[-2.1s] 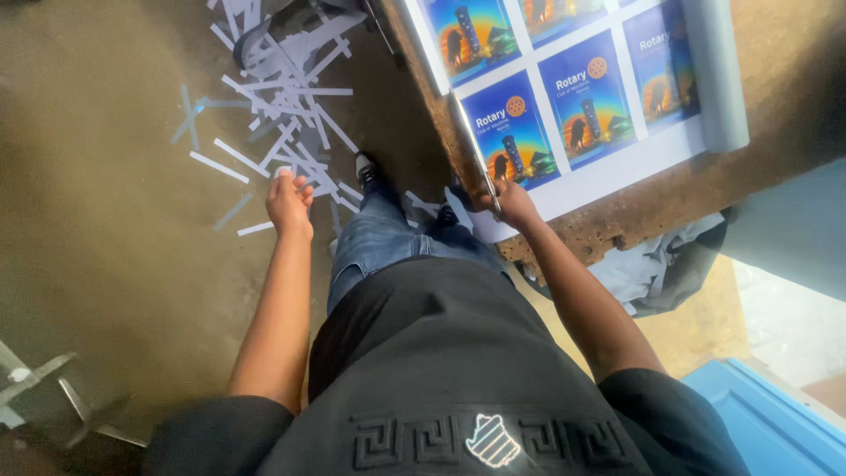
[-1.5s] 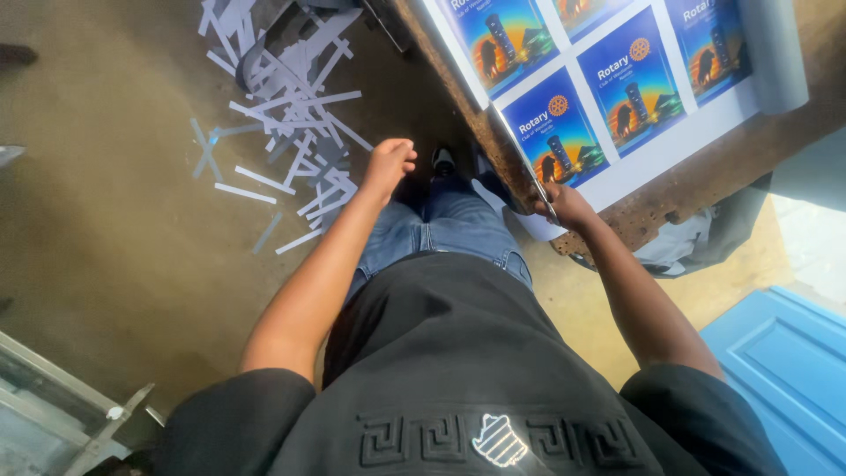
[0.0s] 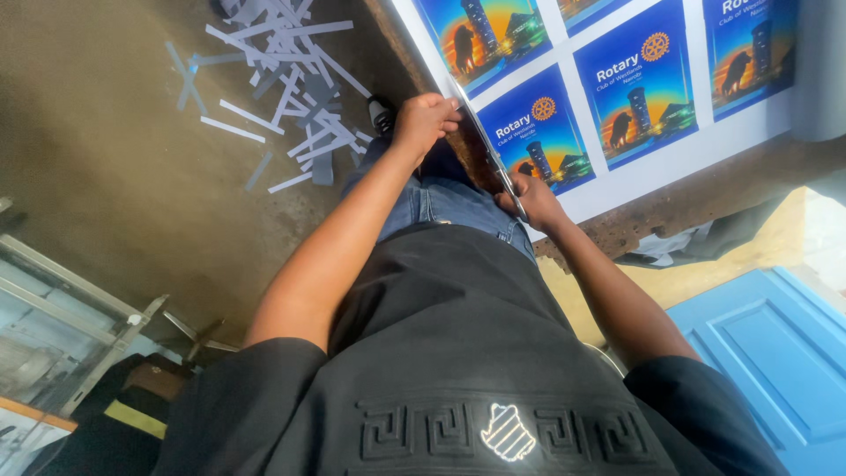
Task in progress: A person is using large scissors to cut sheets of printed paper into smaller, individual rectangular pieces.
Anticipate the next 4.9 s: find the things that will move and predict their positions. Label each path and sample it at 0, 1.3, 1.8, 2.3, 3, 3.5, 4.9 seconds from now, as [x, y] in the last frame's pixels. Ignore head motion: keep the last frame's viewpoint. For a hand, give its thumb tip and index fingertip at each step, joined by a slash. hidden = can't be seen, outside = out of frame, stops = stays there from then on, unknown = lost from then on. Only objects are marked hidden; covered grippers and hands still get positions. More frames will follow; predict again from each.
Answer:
large metal scissors: [496, 159] [489, 152] [483, 139] [473, 122] [459, 100] [454, 82] [443, 44]
white paper strip: [428, 56] [428, 55] [428, 56] [427, 54] [424, 53] [424, 52] [417, 39]
left hand: [458, 102]/[457, 108] [460, 101]/[456, 111] [457, 101]/[454, 114] [457, 102]/[452, 117] [457, 105]/[450, 121] [456, 105]/[451, 122] [459, 118]/[451, 133]
right hand: [494, 198]/[504, 196] [484, 183]/[493, 179] [477, 169]/[488, 167] [470, 149]/[479, 147] [455, 132]/[471, 133] [451, 118]/[456, 111] [443, 90]/[447, 83]

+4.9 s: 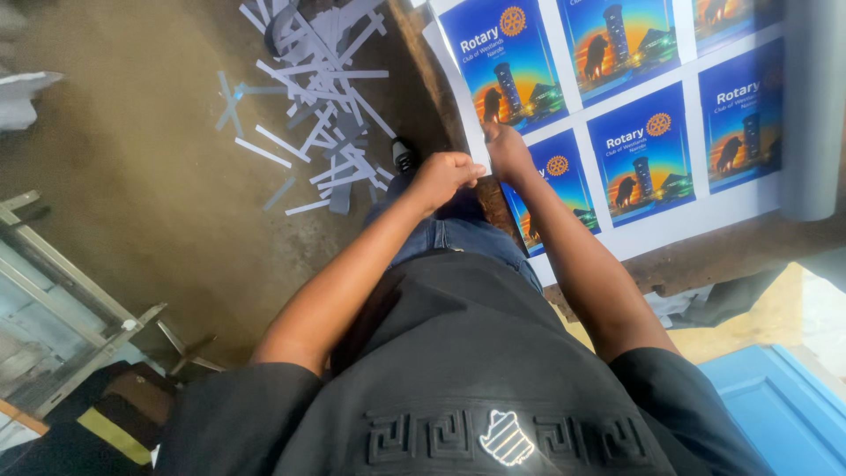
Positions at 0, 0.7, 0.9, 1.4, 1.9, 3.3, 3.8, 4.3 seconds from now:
large metal scissors: [476, 106] [474, 109] [470, 94] [464, 90] [460, 86] [452, 75] [443, 49] [432, 21]
left hand: [485, 169]/[476, 181] [392, 85]/[390, 85] [413, 25]/[417, 32] [423, 9]/[423, 22] [419, 7]/[420, 19] [427, 9]/[422, 22] [426, 9]/[420, 21] outside/[416, 9]
right hand: [472, 143]/[475, 138] [473, 140]/[478, 140] [468, 131]/[478, 133] [465, 130]/[470, 129] [463, 123]/[467, 124] [441, 109]/[457, 109] [436, 84]/[449, 84] [422, 53]/[435, 54]

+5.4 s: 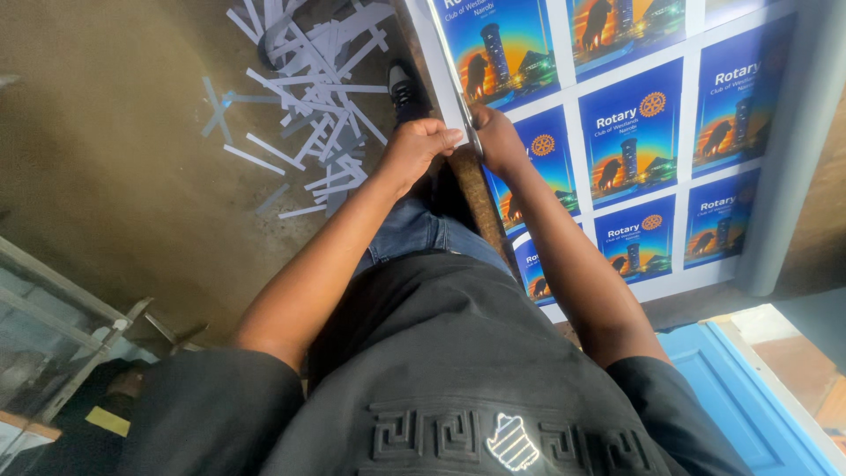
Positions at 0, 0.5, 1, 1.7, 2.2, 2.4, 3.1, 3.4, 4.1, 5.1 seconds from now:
large metal scissors: [463, 106] [457, 88] [459, 88] [503, 240] [545, 292] [549, 310] [527, 336] [528, 340] [576, 362] [571, 340]
large sheet of Rotary prints: [624, 152] [624, 152] [624, 152] [624, 152] [630, 203] [629, 211] [576, 271] [579, 266] [608, 281] [603, 272]
blue Rotary card: hidden hidden hidden hidden hidden hidden hidden hidden [518, 264] [517, 283]
left hand: [464, 134]/[457, 142] [462, 136]/[454, 145] [465, 149]/[457, 157] [429, 185]/[427, 173] [509, 202]/[502, 197] [505, 198]/[498, 194] [471, 233]/[464, 244] [479, 258]/[475, 251] [522, 313]/[516, 303] [515, 311]/[505, 310]
right hand: [450, 129]/[459, 126] [451, 124]/[456, 119] [451, 119]/[456, 114] [519, 277]/[525, 275] [534, 322]/[546, 322] [533, 340]/[545, 344] [510, 360]/[516, 371] [510, 360]/[517, 369] [566, 388]/[575, 390] [561, 366]/[569, 363]

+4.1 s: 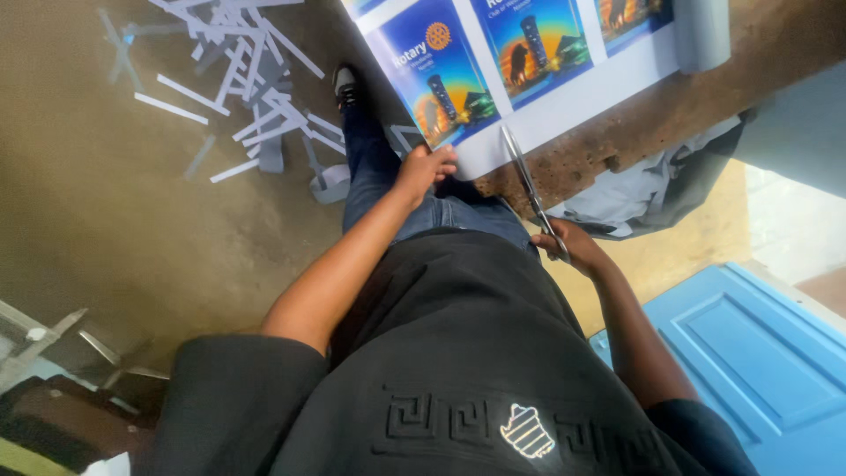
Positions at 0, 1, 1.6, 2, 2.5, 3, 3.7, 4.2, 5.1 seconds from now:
large metal scissors: [534, 198] [522, 169] [519, 166] [515, 154] [513, 152] [504, 137] [497, 122] [493, 110] [486, 96]
blue Rotary card: [431, 73] [436, 101] [437, 100] [438, 100] [438, 98] [435, 97] stops
left hand: [452, 146]/[448, 147] [442, 145]/[433, 153] stops
right hand: [528, 238]/[542, 244] [515, 210]/[528, 209] [515, 210]/[527, 208] [509, 191]/[524, 192] [505, 193]/[524, 193] [494, 172]/[517, 175] [483, 152]/[507, 157] [473, 139]/[498, 145] [466, 125]/[492, 131]

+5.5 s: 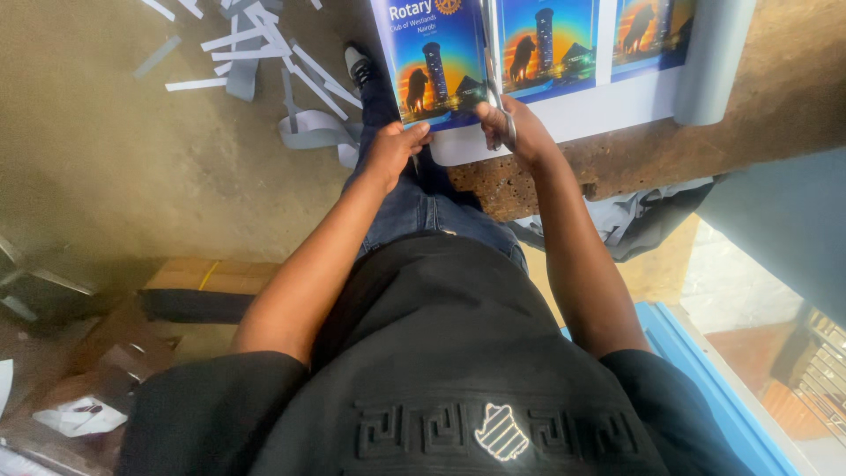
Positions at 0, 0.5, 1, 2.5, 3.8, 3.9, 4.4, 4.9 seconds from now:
large metal scissors: [492, 82] [489, 73] [486, 73] [486, 62] [486, 55] [491, 54] [487, 37] [487, 33]
blue Rotary card: [432, 62] [433, 62] [431, 61] [430, 55] outside outside outside outside
left hand: [432, 124]/[423, 128] [426, 125]/[427, 127] [426, 123]/[428, 125] [416, 95]/[416, 90] outside outside outside outside
right hand: [472, 103]/[484, 122] [461, 92]/[488, 111] [458, 93]/[487, 109] [458, 89]/[485, 103] [460, 88]/[486, 109] [461, 89]/[487, 107] [460, 76]/[483, 89] [461, 67]/[482, 84]

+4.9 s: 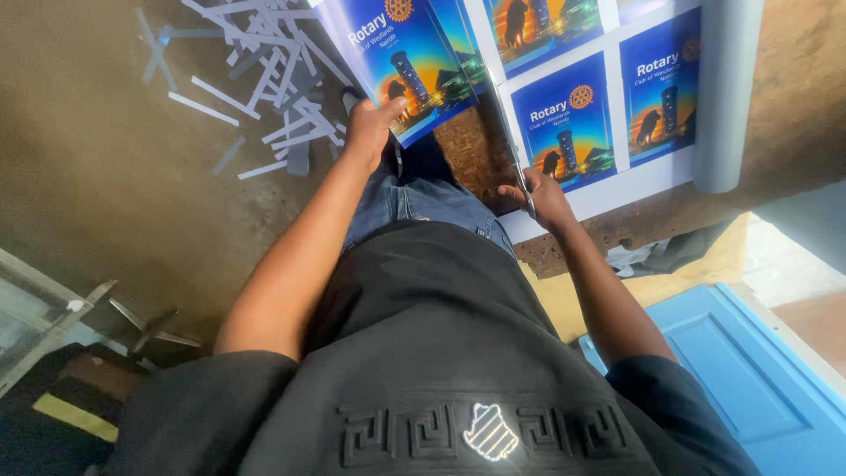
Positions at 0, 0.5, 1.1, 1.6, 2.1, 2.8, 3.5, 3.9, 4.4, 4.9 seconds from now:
large metal scissors: [516, 156] [513, 155] [509, 141] [505, 139] [504, 127] [499, 109] [492, 90] [488, 85] [482, 67] [479, 50]
right hand: [498, 186]/[517, 193] [498, 190]/[516, 196] [495, 172]/[511, 177] [491, 174]/[510, 178] [483, 155]/[506, 159] [482, 136]/[504, 140] [471, 120]/[494, 124] [474, 116]/[492, 119] [469, 103]/[484, 110] [469, 90]/[472, 90]

